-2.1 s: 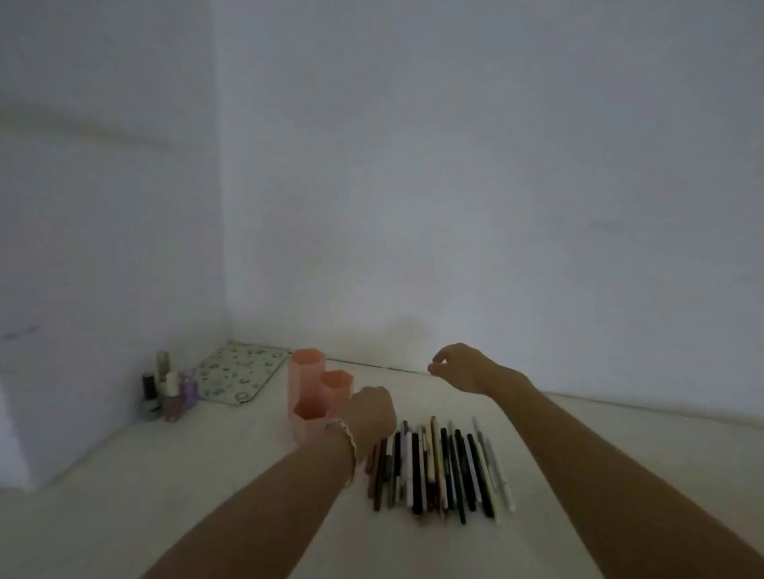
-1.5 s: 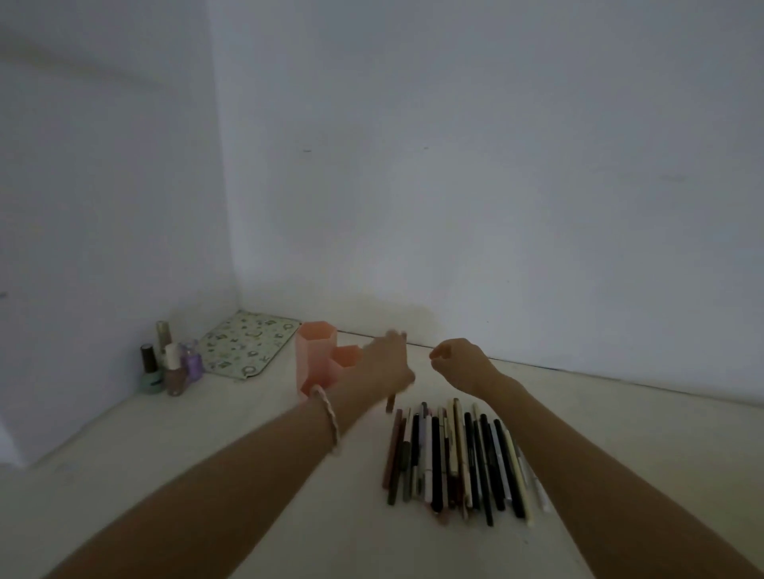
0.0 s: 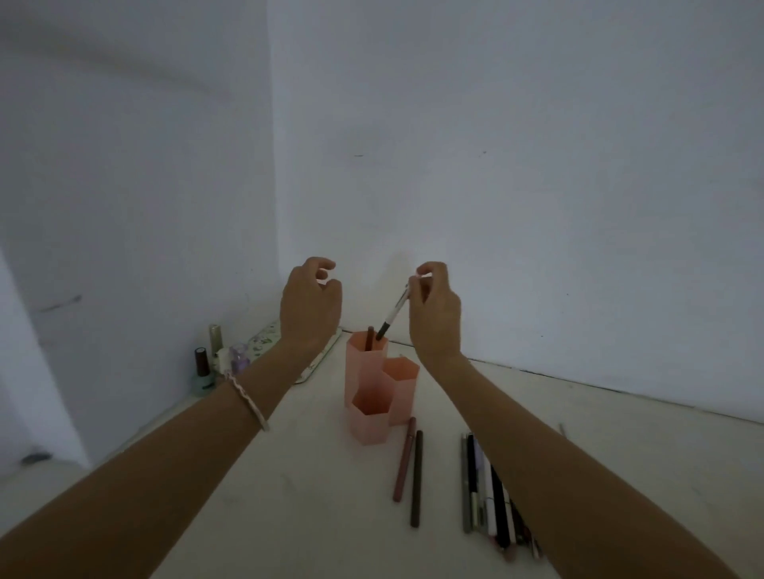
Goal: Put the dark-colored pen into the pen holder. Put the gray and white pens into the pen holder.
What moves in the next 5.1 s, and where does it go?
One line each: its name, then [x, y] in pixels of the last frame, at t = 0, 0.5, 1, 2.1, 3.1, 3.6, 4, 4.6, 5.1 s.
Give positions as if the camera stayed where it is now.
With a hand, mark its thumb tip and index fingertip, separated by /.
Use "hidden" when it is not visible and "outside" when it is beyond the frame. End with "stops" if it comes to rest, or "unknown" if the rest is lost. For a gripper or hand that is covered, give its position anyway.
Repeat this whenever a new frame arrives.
reddish-brown pencil: [405, 458] [405, 458] [434, 405] [366, 337] hidden hidden hidden hidden hidden
dark brown pencil: [417, 479] [417, 479] [417, 479] [414, 290] [357, 339] [357, 339] hidden hidden hidden
gray pencil: [466, 484] [466, 484] [466, 484] [466, 484] [464, 489] [455, 374] [420, 314] hidden hidden
lavender pen with dark tip: hidden hidden hidden hidden [477, 479] [477, 479] [470, 464] [432, 290] hidden
left hand: [329, 281]/[333, 264] [428, 411]/[427, 411] [447, 378]/[443, 341] [326, 285]/[325, 265] [464, 435]/[457, 434] [453, 334]/[440, 319] [409, 281]/[399, 258] [334, 288]/[336, 276] [431, 327]/[436, 324]
right hand: [419, 276]/[417, 275] [464, 321]/[459, 311] [470, 383]/[465, 384] [448, 264]/[449, 257] [531, 341]/[522, 326] [474, 421]/[489, 422] [452, 406]/[473, 411] [460, 265]/[465, 251] [469, 300]/[460, 287]

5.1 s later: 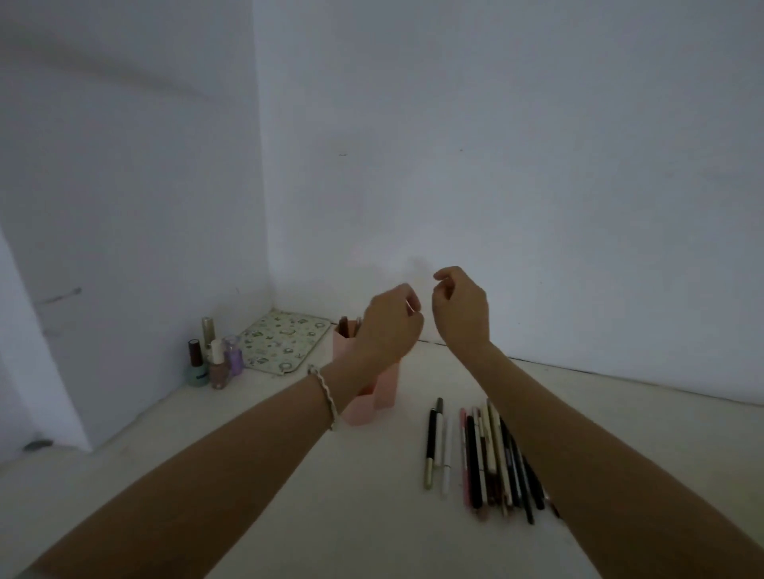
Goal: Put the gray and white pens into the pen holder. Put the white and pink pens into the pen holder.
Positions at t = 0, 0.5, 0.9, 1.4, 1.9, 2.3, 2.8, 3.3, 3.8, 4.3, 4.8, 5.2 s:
black pen with silver cap: [430, 449] [428, 451] [431, 322] [345, 294] hidden hidden hidden hidden hidden hidden hidden hidden
white pen with gray cap: [439, 432] [438, 390] [437, 352] [435, 299] [368, 317] hidden hidden hidden hidden hidden hidden hidden
white pen: [448, 455] [448, 455] [448, 455] [448, 455] [448, 455] [448, 455] [443, 415] [412, 343] [361, 269] [357, 322] hidden hidden
pink pen: [464, 458] [464, 458] [464, 458] [464, 458] [464, 458] [464, 458] [464, 458] [455, 455] [446, 360] [401, 285] [367, 309] [343, 325]
left hand: [410, 313]/[416, 311] [434, 413]/[429, 408] [424, 303]/[419, 277] [345, 293]/[344, 270] [334, 280]/[338, 264] [444, 398]/[441, 400] [453, 403]/[441, 381] [417, 326]/[415, 298] [361, 256]/[348, 225] [325, 282]/[329, 273] [392, 301]/[398, 294] [465, 419]/[456, 422]
right hand: [446, 288]/[437, 276] [483, 336]/[476, 326] [442, 399]/[446, 396] [459, 271]/[458, 265] [378, 299]/[371, 288] [489, 304]/[478, 290] [497, 341]/[486, 335] [456, 400]/[464, 399] [469, 313]/[463, 328] [441, 250]/[440, 247] [430, 285]/[425, 275] [509, 320]/[494, 313]

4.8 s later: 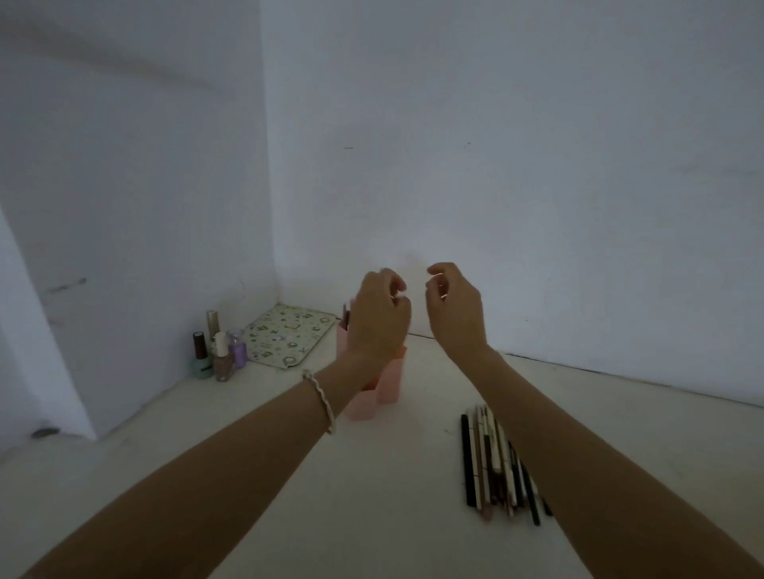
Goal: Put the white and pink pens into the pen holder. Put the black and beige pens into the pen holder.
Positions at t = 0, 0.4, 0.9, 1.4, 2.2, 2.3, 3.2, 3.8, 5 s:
pink pen: [369, 303] [346, 319] stops
black pencil: [468, 460] [469, 466] [445, 467] [416, 353] [358, 321] hidden hidden hidden hidden
beige pen: [476, 461] [476, 461] [476, 461] [450, 402] [400, 286] [388, 287] hidden hidden hidden
dusty pink pencil: hidden [457, 468] [457, 468] [457, 468] [457, 468] [457, 468] [433, 424] [422, 336] hidden
pink and silver pen: hidden hidden hidden hidden [466, 452] [466, 452] [466, 452] [460, 444] [395, 282]
left hand: [396, 296]/[402, 289] [470, 417]/[460, 420] [458, 421]/[457, 413] [422, 323]/[420, 305] [315, 280]/[320, 266] [313, 275]/[319, 259] [436, 376]/[438, 367] [418, 298]/[421, 291] [320, 272]/[326, 260]
right hand: [436, 280]/[430, 270] [516, 317]/[501, 310] [505, 339]/[491, 333] [465, 405]/[478, 402] [440, 247]/[438, 246] [418, 254]/[416, 255] [476, 365]/[477, 372] [454, 396]/[461, 400] [416, 257]/[422, 248]

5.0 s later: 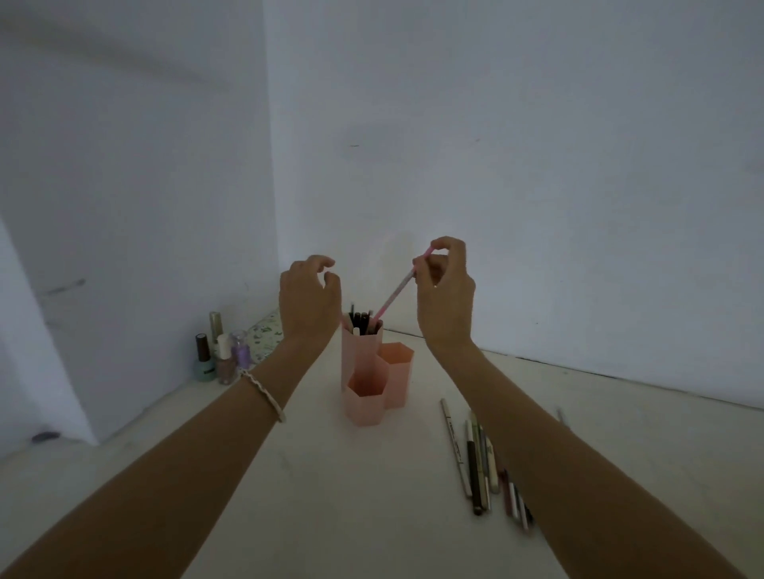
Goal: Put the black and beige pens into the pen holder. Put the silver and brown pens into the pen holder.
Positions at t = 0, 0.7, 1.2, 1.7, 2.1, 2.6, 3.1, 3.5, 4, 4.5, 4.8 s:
pink and silver pen: [402, 284] [375, 316] [375, 316] [375, 316] hidden hidden hidden hidden hidden hidden hidden
rose-gold pen with lettering: [455, 448] [458, 458] [453, 350] [356, 277] hidden hidden hidden hidden hidden hidden hidden
slim gold pen: [482, 463] [482, 463] [478, 462] [464, 307] [403, 281] [366, 315] [366, 315] hidden hidden hidden hidden
dark brown pencil with silver cap: [473, 467] [473, 467] [473, 467] [473, 467] [473, 467] [473, 467] [441, 404] [406, 303] [348, 286] hidden hidden
silver-gray pen: hidden hidden hidden [480, 461] [480, 461] [480, 461] [480, 461] [462, 416] [427, 284] [403, 280] hidden
left hand: [325, 273]/[331, 260] [445, 413]/[444, 398] [453, 326]/[455, 285] [351, 259]/[344, 223] [327, 261]/[336, 251] [428, 352]/[430, 353] [447, 372]/[449, 345] [401, 274]/[398, 243] [343, 265]/[341, 239] [325, 272]/[329, 252] [356, 281]/[363, 264]
right hand: [424, 258]/[431, 249] [489, 342]/[484, 345] [473, 408]/[475, 408] [488, 267]/[491, 258] [432, 249]/[434, 239] [474, 287]/[467, 272] [483, 390]/[498, 390] [453, 379]/[475, 390] [439, 265]/[443, 259] [428, 261]/[444, 239] [407, 305]/[402, 282]

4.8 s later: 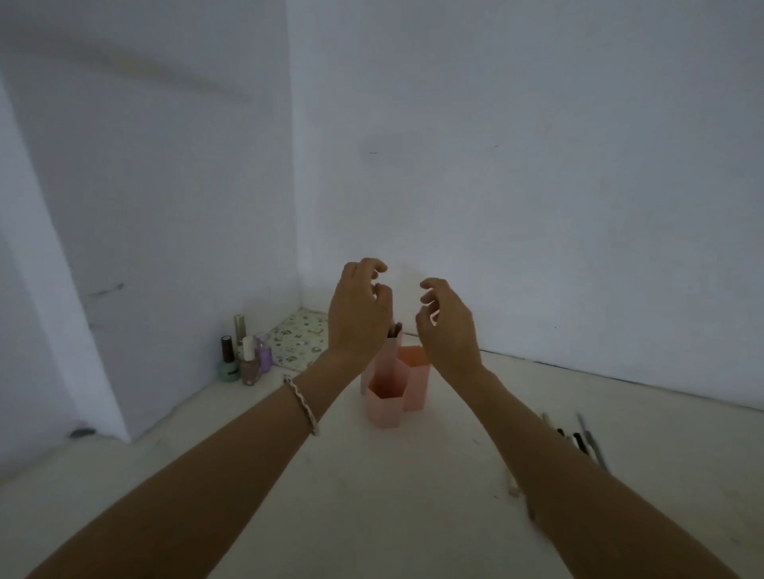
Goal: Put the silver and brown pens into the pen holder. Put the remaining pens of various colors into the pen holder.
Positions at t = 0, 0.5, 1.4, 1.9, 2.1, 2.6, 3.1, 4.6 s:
cream pen: [512, 482] [518, 464] [401, 273] [381, 298] hidden hidden hidden hidden
rosy brown pen: [519, 447] [519, 447] [490, 380] [449, 289] [430, 289] [395, 324] hidden hidden
thin gray pen: hidden hidden [531, 476] [531, 476] [531, 476] [533, 483] [535, 489] [446, 354]
long red-brown pencil: hidden hidden [525, 474] [525, 474] [525, 474] [525, 474] [525, 474] [511, 466]
left hand: [377, 284]/[384, 269] [517, 422]/[500, 420] [389, 268]/[369, 222] [384, 305]/[385, 267] [375, 284]/[378, 280] [370, 285]/[378, 265] [519, 443]/[511, 431] [449, 326]/[451, 292]
right hand: [426, 308]/[422, 286] [556, 329]/[545, 318] [493, 333]/[499, 353] [488, 258]/[493, 252] [474, 254]/[473, 252] [402, 309]/[403, 314] [559, 319]/[544, 321] [497, 406]/[515, 415]

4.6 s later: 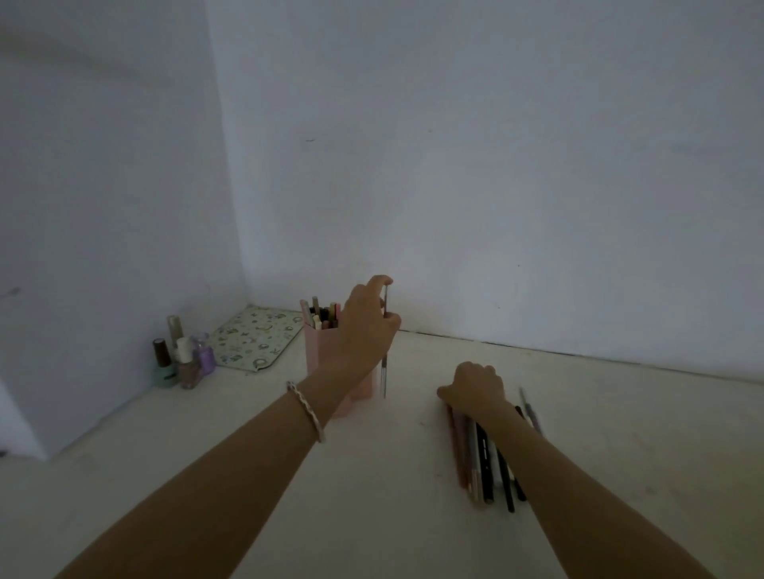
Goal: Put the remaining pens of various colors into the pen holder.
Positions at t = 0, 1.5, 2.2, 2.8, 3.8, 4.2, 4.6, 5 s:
thin gray pen: [386, 340] [365, 331] [365, 331] hidden hidden hidden hidden hidden
long red-brown pencil: [455, 444] [381, 328] stops
brown pencil with pale tip: [464, 456] [461, 462] [416, 347] [363, 286] [367, 331] stops
gray pen with pale cap: hidden [469, 455] [462, 455] [441, 361] [363, 328] stops
pale beige pen with tan cap: hidden hidden [471, 455] [471, 455] [471, 455] [474, 462] [460, 434] [422, 367]
left hand: [389, 313]/[390, 279] [473, 414]/[456, 414] [425, 320]/[418, 290] [364, 271]/[361, 245] [420, 358]/[425, 351] [479, 426]/[461, 407] [453, 407]/[451, 389] [428, 337]/[429, 301]
right hand: [443, 388]/[460, 394] [514, 316]/[506, 300] [466, 399]/[479, 395] [449, 323]/[466, 341] [446, 290]/[448, 305] [508, 321]/[502, 335] [494, 340]/[491, 354] [456, 408]/[484, 411]

